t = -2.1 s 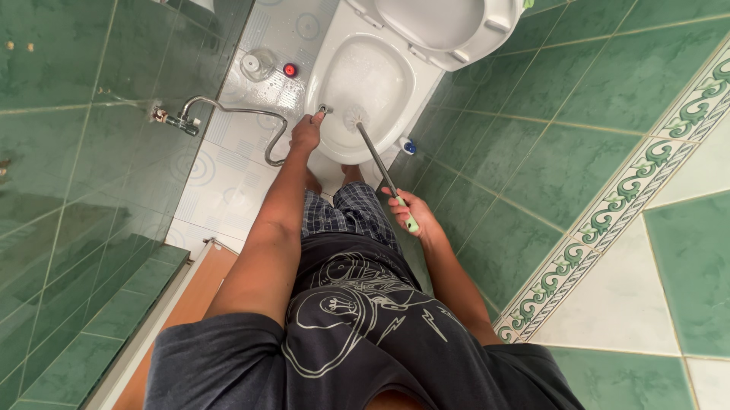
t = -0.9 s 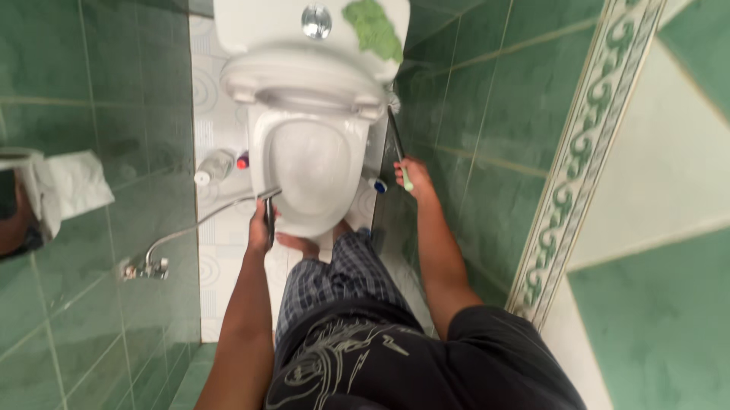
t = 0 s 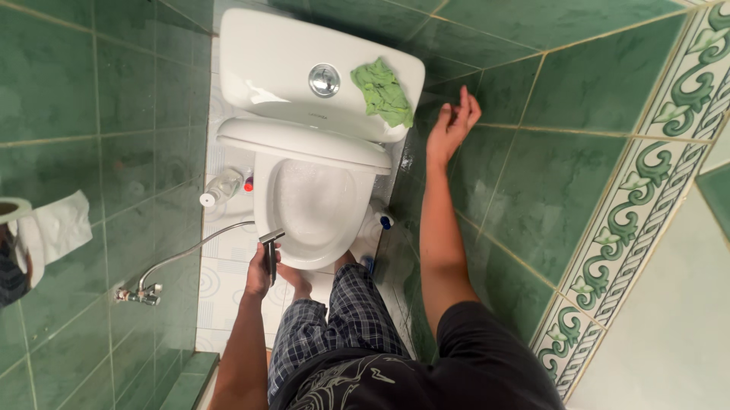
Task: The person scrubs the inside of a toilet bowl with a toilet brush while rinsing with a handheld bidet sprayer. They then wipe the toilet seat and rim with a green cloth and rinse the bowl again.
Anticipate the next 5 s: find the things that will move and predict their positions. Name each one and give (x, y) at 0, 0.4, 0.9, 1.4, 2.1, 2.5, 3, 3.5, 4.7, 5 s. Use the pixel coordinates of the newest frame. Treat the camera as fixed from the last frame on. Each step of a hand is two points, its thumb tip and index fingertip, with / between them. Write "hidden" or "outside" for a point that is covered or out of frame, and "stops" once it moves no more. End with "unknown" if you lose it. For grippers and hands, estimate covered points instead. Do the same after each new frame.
chrome handheld bidet sprayer: (270, 251) (293, 258) (297, 258) (290, 260) (274, 265) (273, 271) (273, 270) (273, 257) (262, 219) (262, 219)
green cloth: (382, 92) (399, 86) (334, 220) (305, 220) (311, 230) (306, 236) (302, 233) (303, 236) (285, 228) (280, 216)
left hand: (257, 242)/(280, 245) (283, 250)/(300, 255) (295, 251)/(306, 257) (289, 252)/(299, 257) (276, 267)/(285, 270) (276, 272)/(283, 277) (276, 274)/(283, 276) (291, 268)/(269, 254) (279, 224)/(279, 234) (276, 221)/(278, 232)
right hand: (444, 107)/(463, 88) (414, 92)/(416, 66) (340, 217)/(338, 202) (306, 209)/(306, 206) (303, 216)/(306, 217) (304, 231)/(304, 218) (301, 242)/(293, 227) (300, 249)/(292, 226) (300, 43)/(299, 24) (305, 51)/(307, 19)

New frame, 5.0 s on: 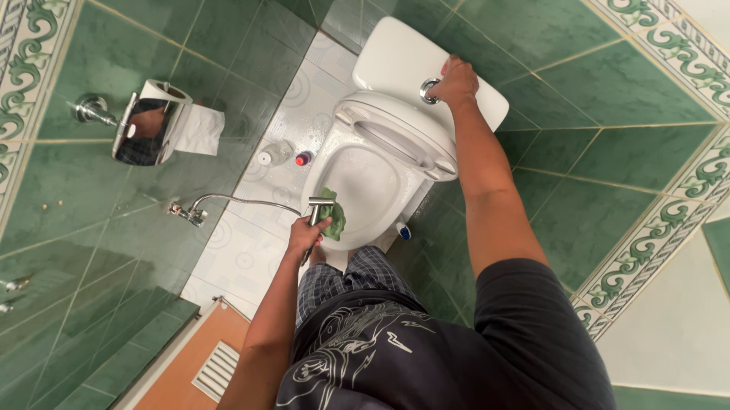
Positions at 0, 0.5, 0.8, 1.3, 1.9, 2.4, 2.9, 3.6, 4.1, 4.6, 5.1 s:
chrome handheld bidet sprayer: (317, 211) (311, 212) (317, 217) (284, 246) (304, 278) (275, 296) (282, 287) (306, 290) (276, 321) (293, 258) (271, 226)
green cloth: (332, 215) (330, 216) (337, 218) (329, 252) (322, 288) (316, 292) (302, 305) (325, 286) (391, 286) (388, 306) (391, 305)
left hand: (329, 219)/(324, 228) (325, 221)/(321, 225) (332, 224)/(330, 220) (299, 255)/(297, 248) (320, 298)/(320, 283) (289, 303)/(288, 275) (296, 297)/(294, 282) (315, 298)/(309, 281) (259, 310)/(285, 321) (290, 252)/(301, 256) (269, 223)/(277, 225)
right hand: (428, 96)/(445, 73) (466, 83)/(478, 72) (376, 236)/(378, 199) (354, 262)/(340, 252) (336, 280)/(322, 269) (305, 300)/(337, 276) (321, 293)/(305, 279) (342, 254)/(335, 252) (407, 291)/(393, 275) (404, 308)/(393, 292) (407, 306)/(395, 290)

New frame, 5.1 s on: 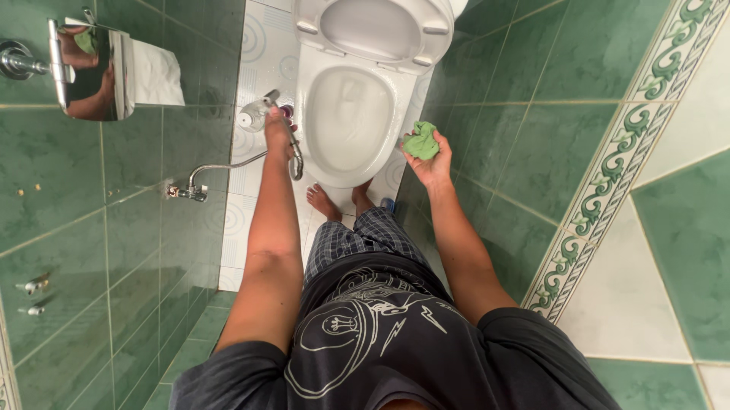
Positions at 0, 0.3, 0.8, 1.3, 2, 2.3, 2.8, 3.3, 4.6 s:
chrome handheld bidet sprayer: (279, 114) (295, 112) (302, 66) (317, 48) outside (303, 1) (292, 30) (263, 53) (315, 91)
green cloth: (421, 141) (421, 135) (420, 124) (398, 116) (319, 80) (305, 90) (306, 99) (291, 113) (334, 145)
left hand: (275, 109)/(285, 114) (286, 104)/(297, 105) (313, 70)/(314, 65) (319, 64)/(317, 49) (301, 7)/outside (305, 14)/outside (263, 7)/(288, 18) outside (280, 81)/(286, 79)
right hand: (437, 133)/(421, 127) (440, 121)/(417, 121) (439, 104)/(414, 109) (406, 96)/(392, 98) (313, 49)/(314, 22) (294, 34)/(296, 12) (288, 44)/(281, 58) (262, 57)/(262, 78) (314, 95)/(308, 113)

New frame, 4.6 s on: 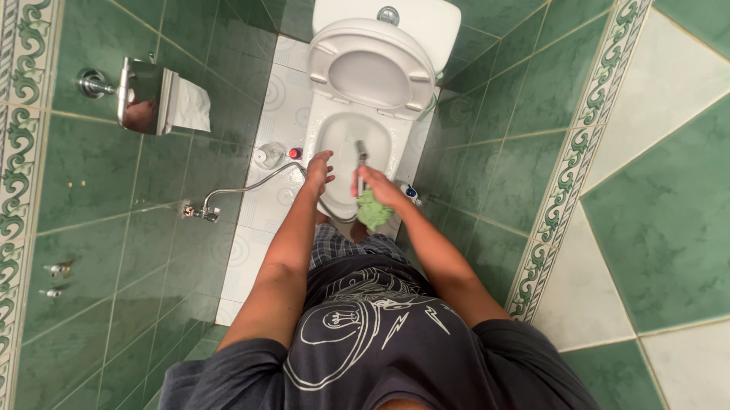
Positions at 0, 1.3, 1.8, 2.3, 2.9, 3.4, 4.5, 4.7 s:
chrome handheld bidet sprayer: (362, 164) (350, 117) (361, 124) (332, 135) (329, 154) (322, 160) (358, 245) (341, 254)
green cloth: (373, 210) (338, 173) (342, 177) (343, 189) (344, 202) (334, 209) (361, 295) (355, 304)
white toilet seat: (370, 76) (340, 57) (331, 115) (341, 121) (351, 132) (358, 141) (342, 161) (343, 164)
left hand: (328, 152)/(332, 151) (329, 51)/(332, 16) (319, 130)/(322, 127) (306, 134)/(296, 112) (305, 137)/(298, 135) (307, 145)/(308, 143) (334, 201)/(328, 206) (332, 206)/(329, 209)
right hand: (361, 167)/(353, 181) (348, 125)/(332, 135) (362, 128)/(342, 136) (336, 135)/(323, 154) (332, 151)/(322, 173) (325, 156)/(314, 178) (360, 245)/(346, 257) (346, 256)/(336, 271)

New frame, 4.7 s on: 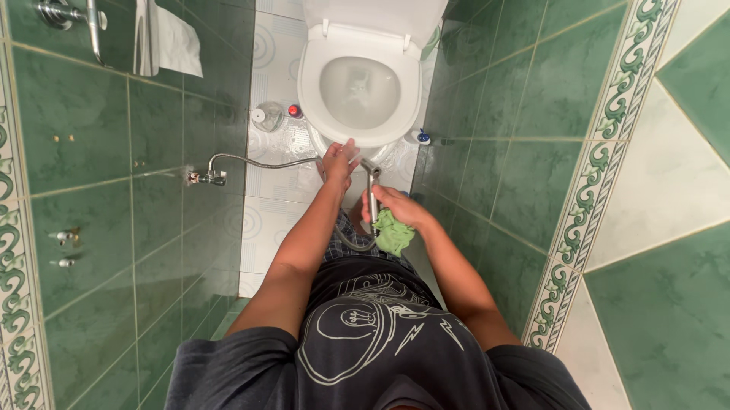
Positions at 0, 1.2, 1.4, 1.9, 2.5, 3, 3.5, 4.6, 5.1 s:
chrome handheld bidet sprayer: (372, 184) (434, 116) (418, 108) (395, 86) (406, 53) (396, 54) (436, 66) (442, 91) (427, 93)
green cloth: (392, 232) (426, 163) (418, 160) (404, 142) (400, 118) (392, 115) (409, 119) (416, 137) (403, 143)
white toilet seat: (359, 92) (371, 83) (372, 82) (372, 72) (369, 66) (368, 66) (368, 70) outside outside
left hand: (352, 141)/(349, 146) (349, 143)/(347, 146) (348, 140)/(347, 143) (348, 135)/(349, 139) (343, 130)/(349, 138) (344, 129)/(348, 141) (344, 129)/(347, 137) outside outside
right hand: (378, 184)/(368, 203) (442, 107)/(419, 122) (424, 104)/(404, 121) (401, 91)/(384, 109) (407, 61)/(385, 78) (399, 60)/(378, 78) (441, 67)/(417, 77) (452, 89)/(425, 96) (431, 97)/(406, 106)

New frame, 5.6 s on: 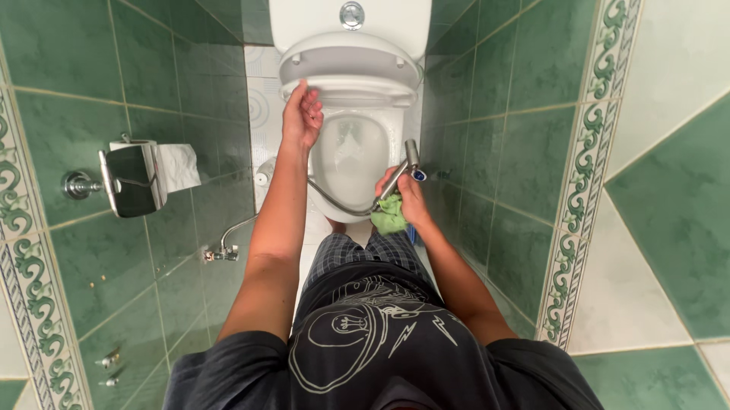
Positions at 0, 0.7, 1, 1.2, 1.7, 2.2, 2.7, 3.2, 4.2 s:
chrome handheld bidet sprayer: (404, 167) (348, 180) (362, 176) (353, 189) (371, 205) (363, 219) (390, 217) (386, 223) (353, 228)
green cloth: (389, 215) (365, 223) (374, 217) (374, 227) (408, 221) (393, 192) (394, 189) (386, 194) (367, 198)
left hand: (302, 82)/(306, 87) (286, 90)/(291, 92) (330, 168)/(345, 174) (349, 179)/(371, 189) (365, 193)/(377, 206) (361, 211)/(371, 224) (390, 214)/(395, 226) (384, 220)/(390, 233) (350, 228)/(358, 240)
right hand: (404, 175)/(385, 178) (350, 177)/(342, 197) (365, 170)/(355, 188) (352, 187)/(349, 199) (396, 192)/(393, 195) (397, 177)/(389, 178) (391, 183)/(397, 174) (385, 185)/(382, 184) (368, 201)/(369, 196)

